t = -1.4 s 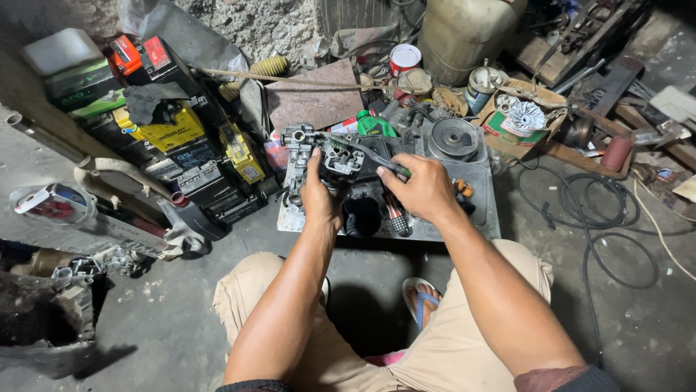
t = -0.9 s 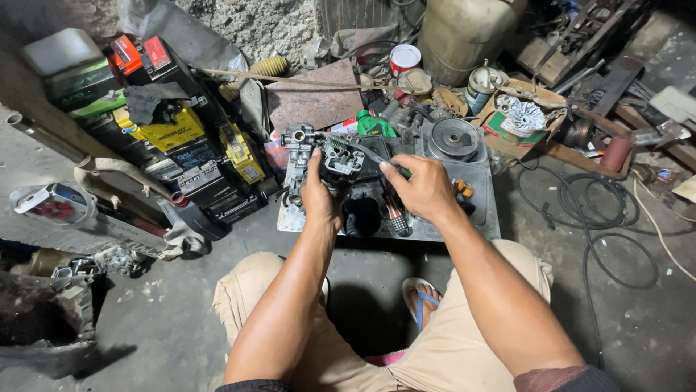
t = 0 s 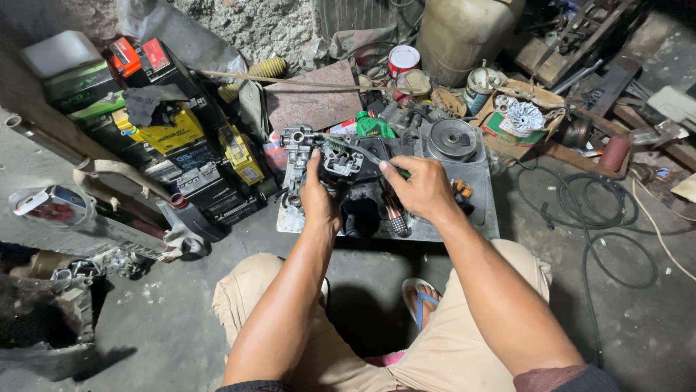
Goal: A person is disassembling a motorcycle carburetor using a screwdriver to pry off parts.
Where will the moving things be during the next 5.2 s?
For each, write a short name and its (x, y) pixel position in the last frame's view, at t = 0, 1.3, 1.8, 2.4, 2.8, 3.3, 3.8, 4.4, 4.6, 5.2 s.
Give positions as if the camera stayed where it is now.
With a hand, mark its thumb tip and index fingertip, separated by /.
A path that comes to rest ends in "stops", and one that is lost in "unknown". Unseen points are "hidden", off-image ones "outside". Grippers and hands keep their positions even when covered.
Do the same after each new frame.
silver metal carburetor body: (340, 166) (342, 166) (341, 166) (343, 167) (343, 166) (346, 166) (335, 161) (328, 158) (334, 160) (318, 155)
left hand: (318, 143)/(327, 162) (319, 144)/(327, 160) (319, 144)/(326, 162) (322, 142)/(327, 162) (322, 140)/(328, 161) (322, 141)/(327, 161) (311, 140)/(320, 157) (301, 140)/(309, 155) (309, 141)/(313, 156) (291, 142)/(303, 153)

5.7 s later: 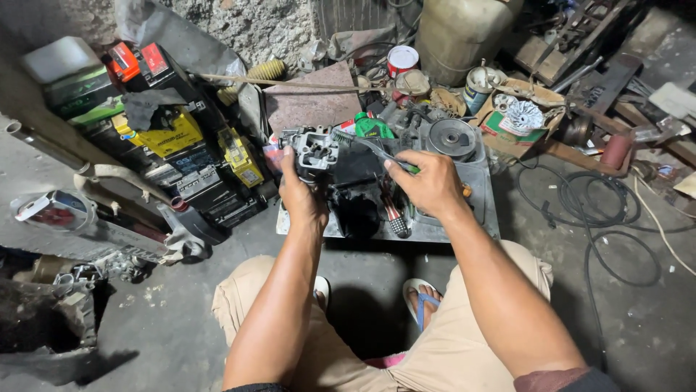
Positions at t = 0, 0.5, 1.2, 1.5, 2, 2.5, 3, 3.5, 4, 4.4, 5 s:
silver metal carburetor body: (315, 156) (318, 158) (326, 157) (328, 155) (315, 153) (323, 156) (342, 164) (320, 153) (312, 153) (321, 152) (325, 153)
grey and green toothbrush: (377, 151) (378, 151) (367, 160) (361, 162) (368, 159) (359, 167) (362, 160) (362, 165) (370, 158) (378, 152) (379, 150)
left hand: (288, 146)/(300, 156) (292, 145)/(301, 157) (302, 146)/(308, 161) (304, 144)/(310, 162) (288, 143)/(302, 160) (298, 147)/(307, 161) (324, 151)/(309, 166) (295, 146)/(303, 162) (285, 147)/(303, 165) (293, 145)/(308, 162) (295, 141)/(304, 154)
right hand: (392, 167)/(396, 163) (392, 166)/(398, 163) (384, 174)/(389, 172) (375, 176)/(379, 174) (384, 173)/(391, 173) (375, 180)/(380, 178) (377, 175)/(382, 176) (380, 180)/(383, 178) (389, 173)/(391, 173) (394, 169)/(398, 168) (393, 168)/(398, 167)

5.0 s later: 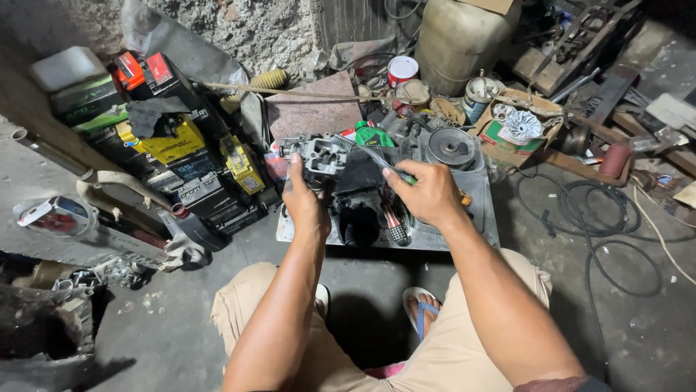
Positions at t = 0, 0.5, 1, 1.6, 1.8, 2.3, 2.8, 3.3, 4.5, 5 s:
silver metal carburetor body: (324, 162) (327, 164) (332, 167) (330, 167) (338, 169) (336, 168) (335, 167) (336, 167) (325, 166) (318, 166)
left hand: (295, 150)/(304, 163) (298, 153)/(309, 166) (304, 153)/(314, 165) (303, 151)/(310, 165) (310, 154)/(319, 169) (309, 152)/(318, 168) (309, 152)/(316, 168) (309, 150)/(317, 167) (297, 152)/(309, 166) (290, 153)/(308, 165)

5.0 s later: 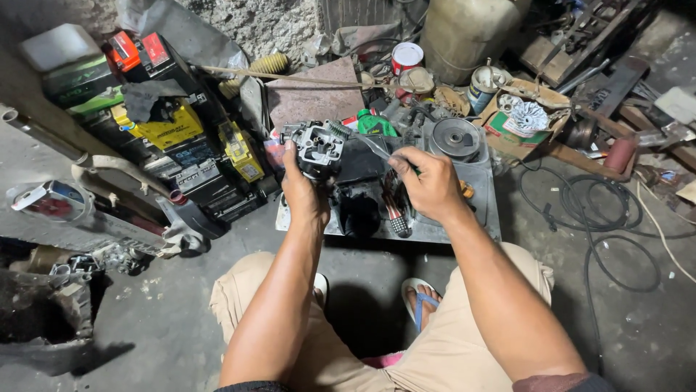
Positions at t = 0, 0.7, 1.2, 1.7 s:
grey and green toothbrush: (377, 149) (368, 164) (373, 160) (372, 160)
right hand: (395, 159)/(392, 164) (380, 175)/(390, 181) (388, 171)/(397, 185) (386, 171)/(385, 169)

